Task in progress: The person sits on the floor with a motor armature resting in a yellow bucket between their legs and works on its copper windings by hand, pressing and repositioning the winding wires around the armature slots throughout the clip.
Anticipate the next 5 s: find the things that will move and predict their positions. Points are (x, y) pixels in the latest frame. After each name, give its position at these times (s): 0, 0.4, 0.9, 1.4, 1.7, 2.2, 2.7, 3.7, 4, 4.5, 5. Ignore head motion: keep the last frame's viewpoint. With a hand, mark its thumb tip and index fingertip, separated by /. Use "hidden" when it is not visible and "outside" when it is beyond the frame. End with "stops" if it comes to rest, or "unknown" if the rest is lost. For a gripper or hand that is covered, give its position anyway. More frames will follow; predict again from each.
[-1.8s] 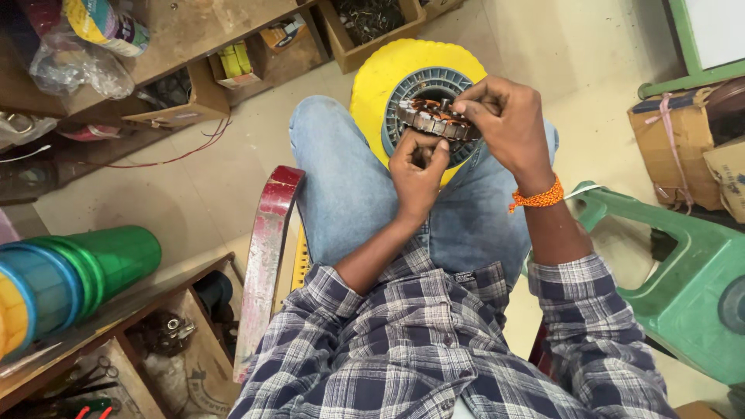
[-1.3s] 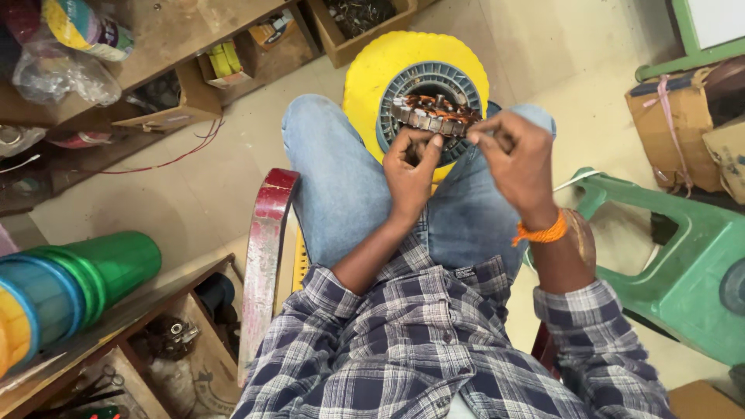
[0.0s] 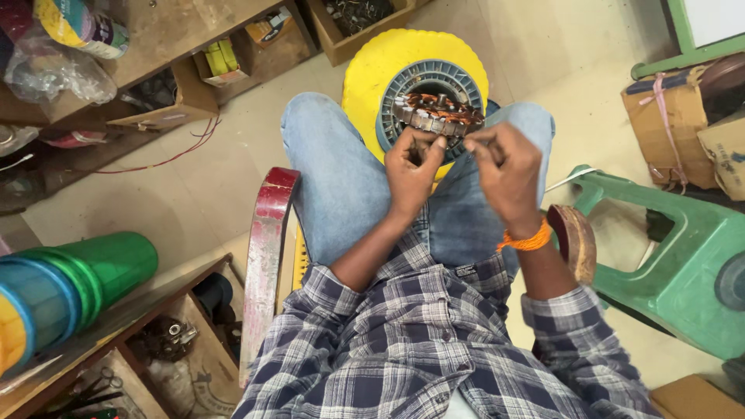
thin copper winding wire: (461, 141) (457, 166) (453, 93) (453, 155) (458, 165) (451, 115) (481, 121) (449, 96) (475, 121) (455, 170) (445, 101)
left hand: (441, 141)/(435, 145) (452, 150)/(447, 143) (444, 133)/(439, 138) (451, 153)/(447, 142) (456, 150)/(447, 146) (443, 136)/(437, 141) (445, 137)/(436, 143) (441, 134)/(434, 139) (443, 136)/(437, 139) (457, 152)/(455, 140) (444, 136)/(436, 143)
right hand: (472, 143)/(473, 139) (464, 168)/(467, 163) (459, 92)/(462, 90) (457, 157)/(461, 155) (462, 172)/(467, 164) (456, 113)/(465, 108) (484, 121)/(489, 117) (458, 93)/(461, 86) (481, 122)/(484, 118) (457, 175)/(461, 170) (452, 99)/(457, 97)

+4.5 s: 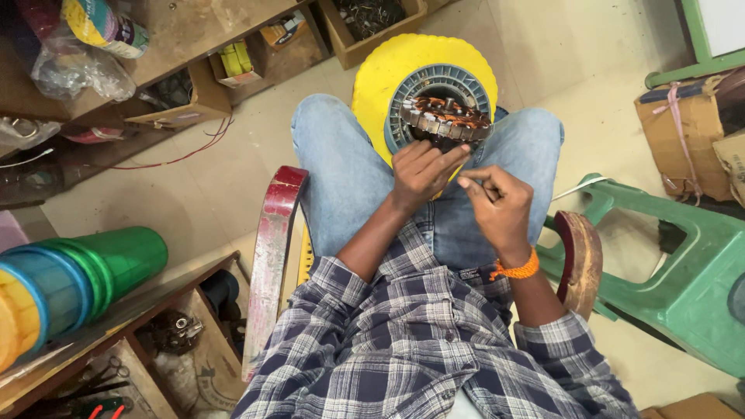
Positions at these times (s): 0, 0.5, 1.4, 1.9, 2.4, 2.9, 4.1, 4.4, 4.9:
thin copper winding wire: (461, 173) (453, 105) (460, 171) (464, 99) (462, 152) (474, 139) (469, 167) (457, 107) (461, 145)
left hand: (464, 156)/(463, 144) (451, 139)/(443, 146) (454, 148)/(446, 146) (448, 137)/(442, 141) (456, 148)/(451, 141) (457, 140)/(450, 143) (459, 148)/(451, 148) (449, 138)/(441, 147) (451, 142)/(445, 147)
right hand: (463, 178)/(467, 174) (460, 103)/(464, 101) (466, 175)/(470, 168) (469, 99)/(473, 94) (470, 158)/(472, 152) (483, 139)/(491, 138) (478, 170)/(482, 165) (464, 106)/(470, 99) (470, 150)/(473, 146)

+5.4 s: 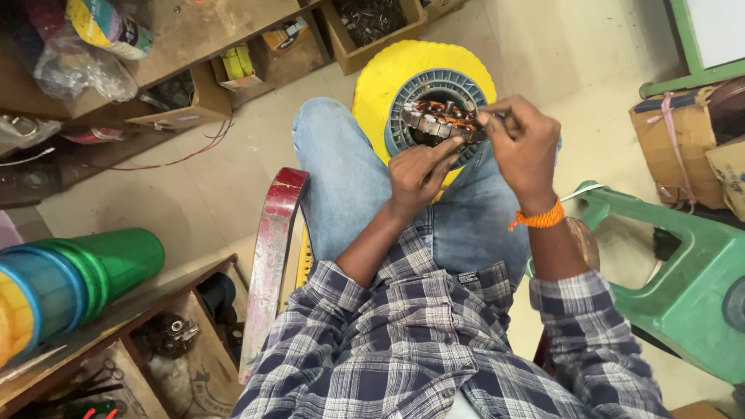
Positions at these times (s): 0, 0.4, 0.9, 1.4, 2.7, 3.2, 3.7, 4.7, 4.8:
thin copper winding wire: (477, 116) (474, 114) (473, 128) (474, 138) (483, 124) (461, 173) (451, 116) (471, 146) (469, 148)
left hand: (455, 156)/(455, 139) (444, 149)/(458, 118) (457, 156)/(457, 120) (453, 149)/(460, 116) (451, 141)/(446, 147) (466, 161)/(468, 147) (451, 145)/(449, 147) (467, 148)/(471, 135) (459, 143)/(474, 137)
right hand: (484, 116)/(490, 114) (481, 113)/(483, 107) (481, 130)/(483, 120) (481, 141)/(482, 133) (489, 127)/(491, 122) (467, 178)/(469, 172) (460, 115)/(469, 111) (471, 148)/(477, 141) (471, 154)/(478, 147)

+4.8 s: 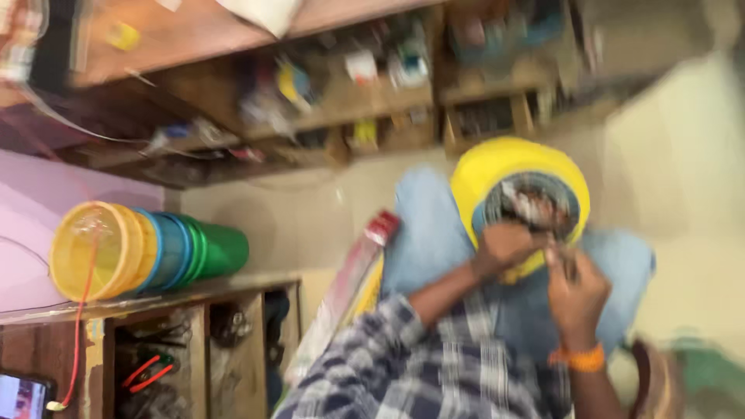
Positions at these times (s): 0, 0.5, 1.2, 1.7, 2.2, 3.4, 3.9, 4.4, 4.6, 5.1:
thin copper winding wire: (549, 246) (548, 214) (542, 236) (547, 249) (557, 214) (547, 205) (553, 236) (544, 260) (540, 239) (559, 217)
left hand: (540, 238)/(557, 237) (525, 231)/(522, 231) (527, 234)/(523, 232) (531, 239)/(526, 233) (528, 232)/(526, 233) (523, 233)/(520, 235) (526, 235)/(521, 239) (540, 248)/(534, 241) (531, 240)/(524, 237) (531, 235)/(524, 238)
right hand: (550, 250)/(558, 246) (560, 216)/(562, 209) (553, 243)/(560, 240) (556, 254)/(562, 252) (564, 217)/(568, 215) (555, 204)/(560, 199) (563, 240)/(567, 235) (550, 265)/(552, 259) (550, 243)/(558, 242) (568, 218)/(574, 219)

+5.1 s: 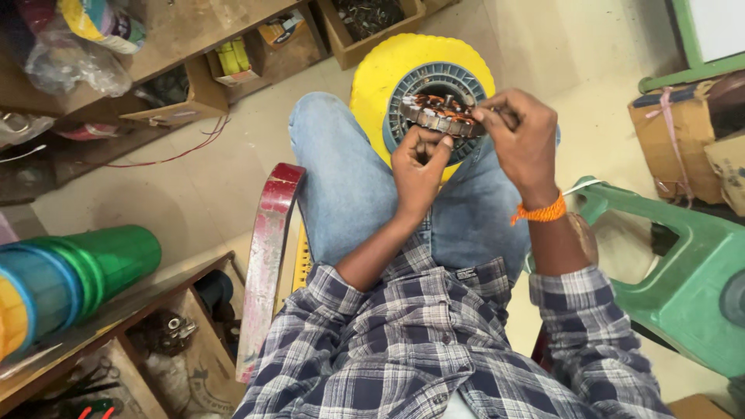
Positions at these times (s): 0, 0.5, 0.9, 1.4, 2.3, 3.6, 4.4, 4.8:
thin copper winding wire: (471, 112) (457, 164) (466, 125) (475, 135) (470, 165) (484, 134) (489, 156) (460, 98)
left hand: (448, 138)/(442, 144) (462, 153)/(460, 145) (448, 140)/(442, 144) (449, 138)/(443, 143) (459, 150)/(453, 146) (449, 140)/(443, 145) (461, 148)/(455, 144) (453, 134)/(449, 140)
right hand: (480, 111)/(486, 110) (461, 167)/(468, 166) (474, 125)/(478, 121) (485, 137)/(487, 132) (476, 171)/(478, 161) (491, 134)/(496, 129) (494, 157)/(499, 151) (467, 95)/(469, 94)

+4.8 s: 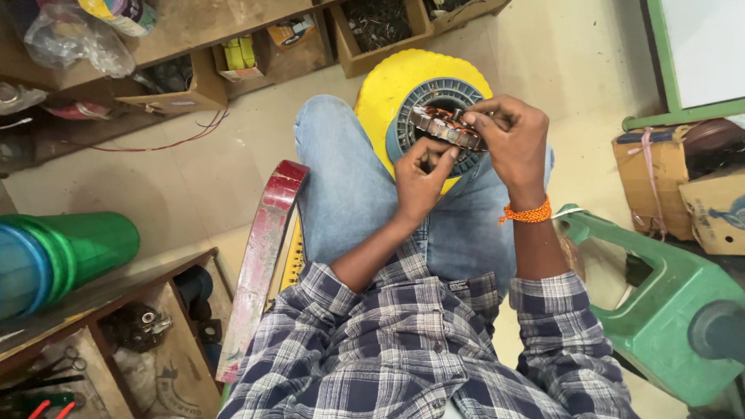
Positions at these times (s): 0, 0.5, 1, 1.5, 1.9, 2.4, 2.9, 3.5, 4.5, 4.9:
thin copper winding wire: (463, 115) (484, 128) (462, 163) (474, 178) (474, 138) (487, 141) (461, 176) (465, 128) (474, 186) (473, 116)
left hand: (453, 150)/(449, 155) (454, 152)/(450, 153) (450, 158)/(446, 159) (464, 169)/(460, 162) (449, 154)/(444, 156) (453, 154)/(448, 157) (461, 170)/(463, 158) (451, 156)/(443, 161) (465, 168)/(460, 164) (450, 152)/(445, 155)
right hand: (471, 114)/(473, 113) (487, 127)/(495, 124) (470, 167)/(474, 165) (481, 182)/(481, 176) (488, 144)/(488, 139) (496, 142)/(497, 136) (466, 179)/(471, 180) (472, 130)/(479, 126) (477, 185)/(480, 183) (480, 116)/(482, 111)

